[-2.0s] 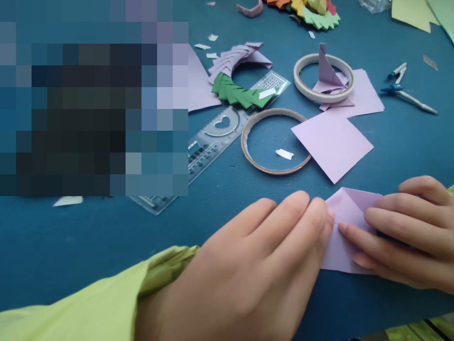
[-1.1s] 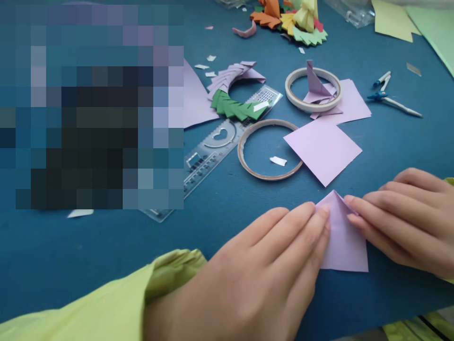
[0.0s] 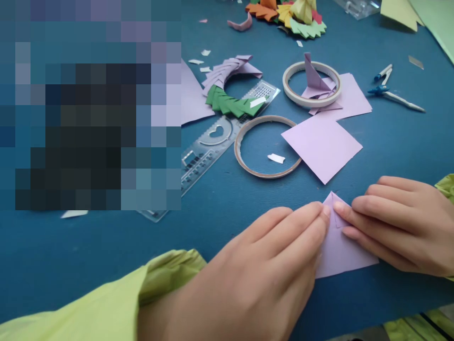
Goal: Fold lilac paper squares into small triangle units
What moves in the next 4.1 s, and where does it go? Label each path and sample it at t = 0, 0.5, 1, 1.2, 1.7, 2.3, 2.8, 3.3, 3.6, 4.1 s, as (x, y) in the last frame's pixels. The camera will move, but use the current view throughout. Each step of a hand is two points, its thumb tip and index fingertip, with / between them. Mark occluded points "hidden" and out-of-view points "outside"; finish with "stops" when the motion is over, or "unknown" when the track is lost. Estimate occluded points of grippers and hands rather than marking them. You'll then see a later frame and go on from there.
left hand: (315, 273)/(329, 247) (321, 261)/(330, 242) (325, 268)/(335, 245) (328, 286)/(340, 244) (315, 259)/(338, 227) (323, 271)/(333, 238) (322, 265)/(339, 230) (309, 258)/(324, 234) (319, 266)/(333, 234) (326, 269)/(335, 239)
right hand: (351, 231)/(341, 220) (353, 230)/(340, 221) (356, 226)/(340, 212) (354, 220)/(337, 203) (353, 221)/(336, 193) (350, 217)/(333, 192) (354, 232)/(350, 222) (353, 240)/(344, 220) (352, 244)/(341, 218) (354, 241)/(340, 221)

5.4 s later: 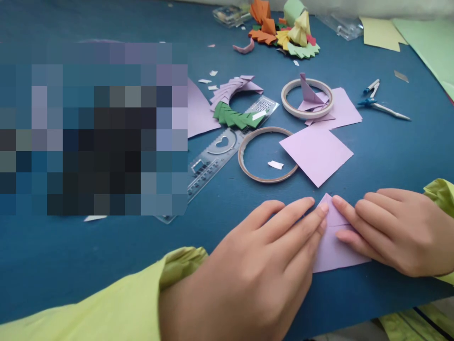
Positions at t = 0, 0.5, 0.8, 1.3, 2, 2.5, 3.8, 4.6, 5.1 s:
lilac paper square with creases: (333, 238) (333, 237) (332, 237) (332, 237) (334, 239) (335, 239) (333, 238) (331, 229) (334, 225)
left hand: (313, 261)/(329, 233) (312, 257)/(328, 232) (315, 255)/(329, 229) (315, 261)/(315, 248) (317, 252)/(319, 243) (316, 256)/(316, 245) (306, 254)/(301, 272) (305, 252)/(287, 288) (311, 271)/(329, 248)
right hand: (341, 233)/(334, 203) (353, 253)/(352, 247) (359, 251)/(346, 241) (359, 247)/(345, 236) (348, 228)/(335, 220) (347, 234)/(328, 219) (359, 299)/(330, 220) (359, 252)/(347, 241) (363, 245)/(347, 237)

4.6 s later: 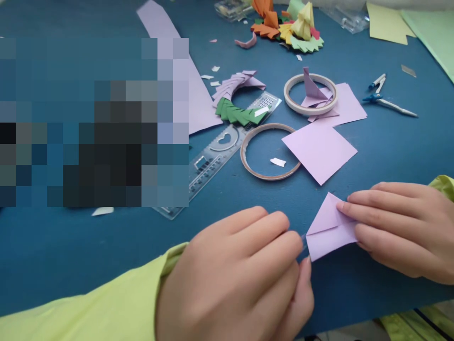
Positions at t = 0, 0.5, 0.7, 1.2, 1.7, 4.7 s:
lilac paper square with creases: (333, 227) (336, 224) (333, 222) (322, 205) (325, 203) (326, 212)
left hand: (307, 251)/(288, 285) (313, 270)/(331, 246) (317, 246)/(327, 246) (317, 245)/(318, 231) (302, 232)/(320, 218) unknown
right hand: (362, 252)/(349, 240) (366, 244)/(350, 236) (365, 238)/(339, 225) (369, 240)/(337, 224) (365, 227)/(333, 215) (361, 218)/(337, 210)

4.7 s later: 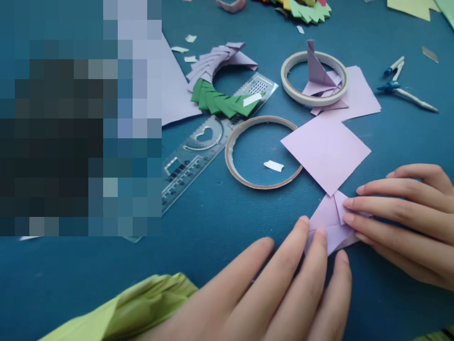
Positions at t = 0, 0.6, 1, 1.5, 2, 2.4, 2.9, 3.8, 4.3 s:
right hand: (373, 234)/(346, 224) (366, 249)/(356, 246) (368, 250)/(352, 241) (390, 263)/(349, 242) (371, 264)/(355, 247) (374, 288)/(347, 273) (357, 315)/(326, 256) (364, 234)/(345, 225) (368, 251)/(353, 251)

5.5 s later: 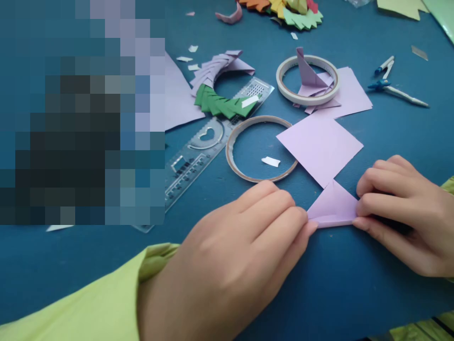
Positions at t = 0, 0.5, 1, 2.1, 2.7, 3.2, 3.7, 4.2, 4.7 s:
left hand: (305, 220)/(300, 233) (303, 219)/(298, 238) (303, 217)/(295, 238) (315, 294)/(326, 264) (316, 262)/(313, 261) (314, 283)/(328, 253) (319, 276)/(324, 251) (316, 273)/(329, 240) (319, 240)/(323, 229)
right hand: (359, 218)/(365, 227) (359, 212)/(372, 223) (354, 208)/(370, 221) (375, 224)/(355, 213) (359, 215)/(358, 216) (375, 223)/(349, 219) (380, 254)/(339, 231) (380, 262)/(337, 238) (379, 226)/(369, 228)

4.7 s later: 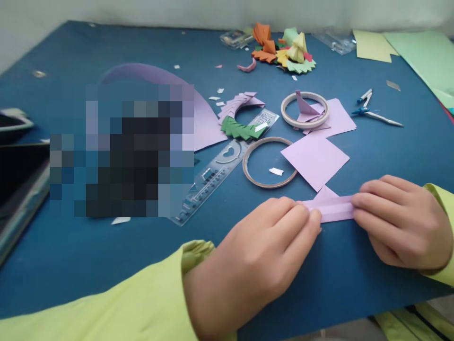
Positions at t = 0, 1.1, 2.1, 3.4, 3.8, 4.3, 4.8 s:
lilac paper square with creases: (328, 206) (330, 206) (328, 212) (345, 232) (348, 227) (344, 238) (343, 266)
left hand: (312, 231)/(316, 224) (320, 249)/(327, 226) (294, 217)/(310, 220) (327, 237)/(324, 251) (355, 215)/(348, 261) (354, 230)/(344, 287) (352, 238)/(334, 284)
right hand: (361, 220)/(356, 226) (340, 221)/(348, 221) (332, 252)/(309, 223) (337, 237)/(345, 238) (349, 214)/(361, 237) (360, 236)/(359, 253) (348, 250)/(384, 261)

